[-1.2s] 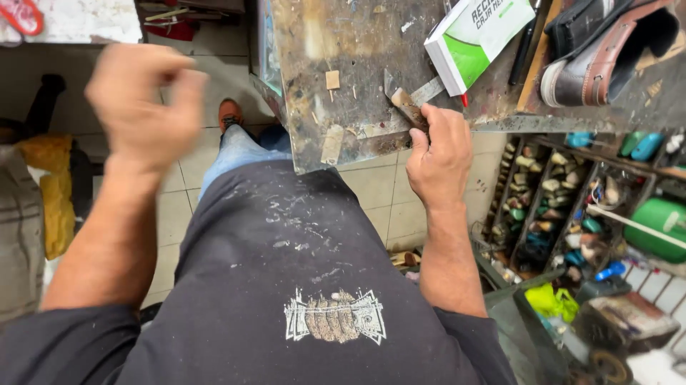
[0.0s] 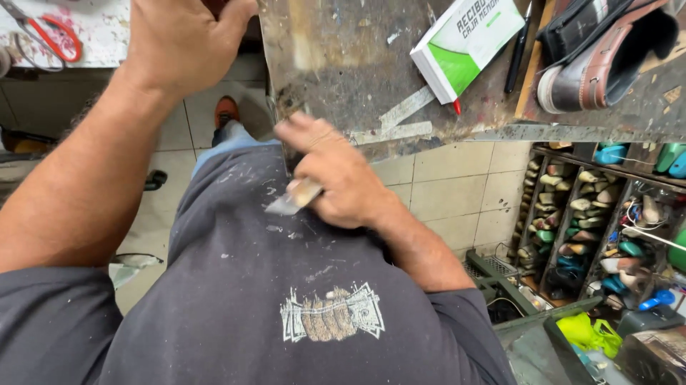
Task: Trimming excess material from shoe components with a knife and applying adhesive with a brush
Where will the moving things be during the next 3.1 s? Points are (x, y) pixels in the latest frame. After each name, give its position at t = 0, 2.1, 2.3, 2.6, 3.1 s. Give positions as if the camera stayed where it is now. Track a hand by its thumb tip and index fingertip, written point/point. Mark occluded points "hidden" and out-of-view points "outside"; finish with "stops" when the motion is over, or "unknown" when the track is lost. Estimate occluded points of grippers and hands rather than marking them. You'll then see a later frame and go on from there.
wooden-handled knife: (300, 196) (317, 58) (317, 62) (317, 60) (335, 88)
right hand: (298, 184)/(299, 187) (308, 61)/(331, 51) (311, 62)/(328, 44) (308, 61)/(328, 46) (332, 89)/(354, 83)

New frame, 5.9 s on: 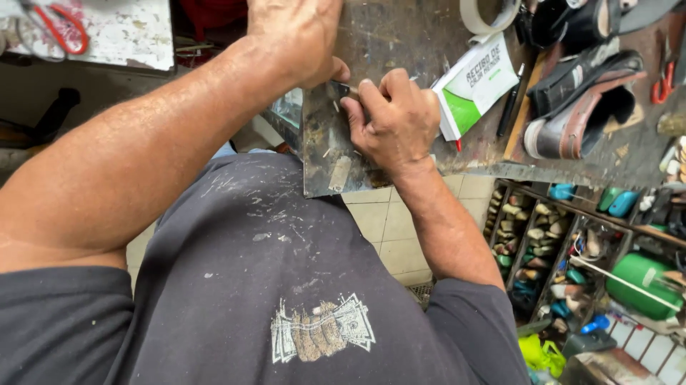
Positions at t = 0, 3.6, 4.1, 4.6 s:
wooden-handled knife: (352, 93) (338, 93) (337, 96) (356, 140)
right hand: (345, 94)/(366, 90) (329, 94)/(355, 114) (327, 100)/(355, 113) (345, 143)/(358, 144)

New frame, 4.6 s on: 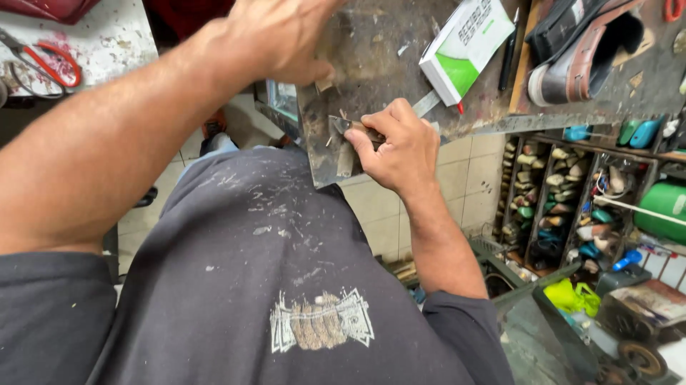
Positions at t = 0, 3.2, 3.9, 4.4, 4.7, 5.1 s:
wooden-handled knife: (358, 130) (372, 136) (398, 127) (402, 123) (403, 127) (403, 115)
small tan square heel piece: (324, 82) hidden (348, 81) stops
right hand: (349, 135)/(360, 134) (366, 140)/(377, 138) (407, 135)/(414, 121) (409, 134)/(415, 118) (414, 141)/(424, 123) (412, 129)/(436, 122)

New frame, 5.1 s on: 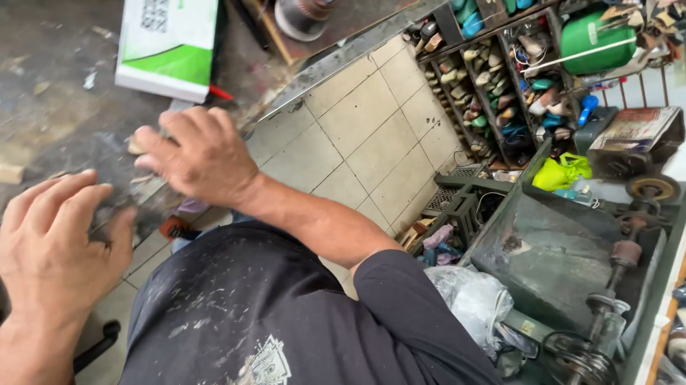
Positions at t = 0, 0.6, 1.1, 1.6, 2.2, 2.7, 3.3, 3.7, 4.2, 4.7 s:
wooden-handled knife: (139, 144) (167, 142) (167, 142) (167, 142) (167, 142) (167, 142) (155, 142) (140, 165) (128, 172) (86, 169)
small tan square heel piece: hidden hidden outside (149, 201) (20, 260) outside (41, 192) (48, 194) (45, 196) hidden
left hand: (121, 205)/(107, 191) (101, 199)/(119, 227) (51, 194)/(31, 198) unknown
right hand: (135, 159)/(150, 135) outside outside (152, 199)/(151, 196) (55, 272)/(37, 237) (91, 355)/(76, 304) (171, 153)/(132, 140) (132, 175)/(96, 159) (113, 190)/(94, 177) (73, 188)/(61, 172)

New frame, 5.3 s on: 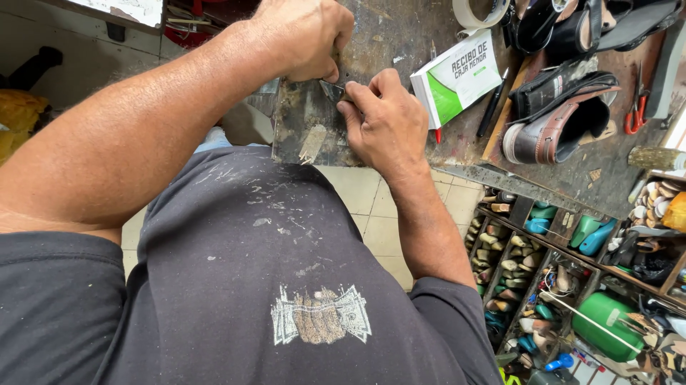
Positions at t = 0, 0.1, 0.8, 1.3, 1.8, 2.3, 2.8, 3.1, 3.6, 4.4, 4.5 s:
wooden-handled knife: (343, 95) (340, 94) (334, 91) (335, 89) (336, 95) (337, 94) (348, 120) (369, 133) (368, 102) (344, 103) (342, 101)
left hand: (332, 81)/(333, 50) (333, 81)/(332, 49) (334, 84)/(332, 53) (331, 82)/(330, 50) (332, 82)/(330, 52) (333, 80)/(330, 47) (331, 88)/(328, 57) (329, 86)/(329, 93) (335, 79)/(316, 72) (342, 85)/(328, 25) (342, 86)/(332, 21)
right hand: (341, 104)/(351, 98) (342, 105)/(350, 97) (341, 102)/(350, 85) (338, 99)/(351, 84) (337, 103)/(351, 87) (338, 101)/(351, 84) (348, 117)/(360, 109) (359, 142)/(365, 135) (359, 107)/(369, 104) (341, 111)/(350, 103) (340, 109)/(351, 102)

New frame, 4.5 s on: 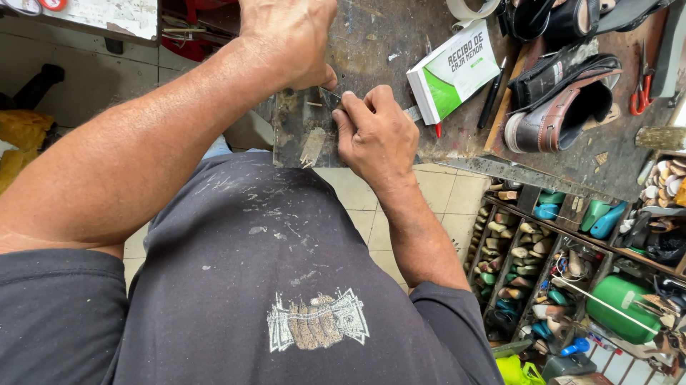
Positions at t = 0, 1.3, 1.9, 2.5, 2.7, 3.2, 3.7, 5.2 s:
wooden-handled knife: (338, 104) (330, 102) (363, 134) (358, 113) (353, 108) (361, 120) (359, 114) (327, 86)
left hand: (338, 87)/(323, 24) (337, 87)/(320, 40) (318, 87)/(332, 93) (323, 124)/(316, 104) (317, 104)/(300, 111) (330, 83)/(316, 82) (330, 75)/(316, 70) (331, 72)/(303, 39)
right hand: (336, 111)/(347, 104) (331, 105)/(347, 91) (361, 136)/(363, 134) (353, 118)/(361, 109) (348, 112)/(356, 103) (351, 130)/(356, 117) (349, 124)/(356, 109) (331, 95)/(345, 86)

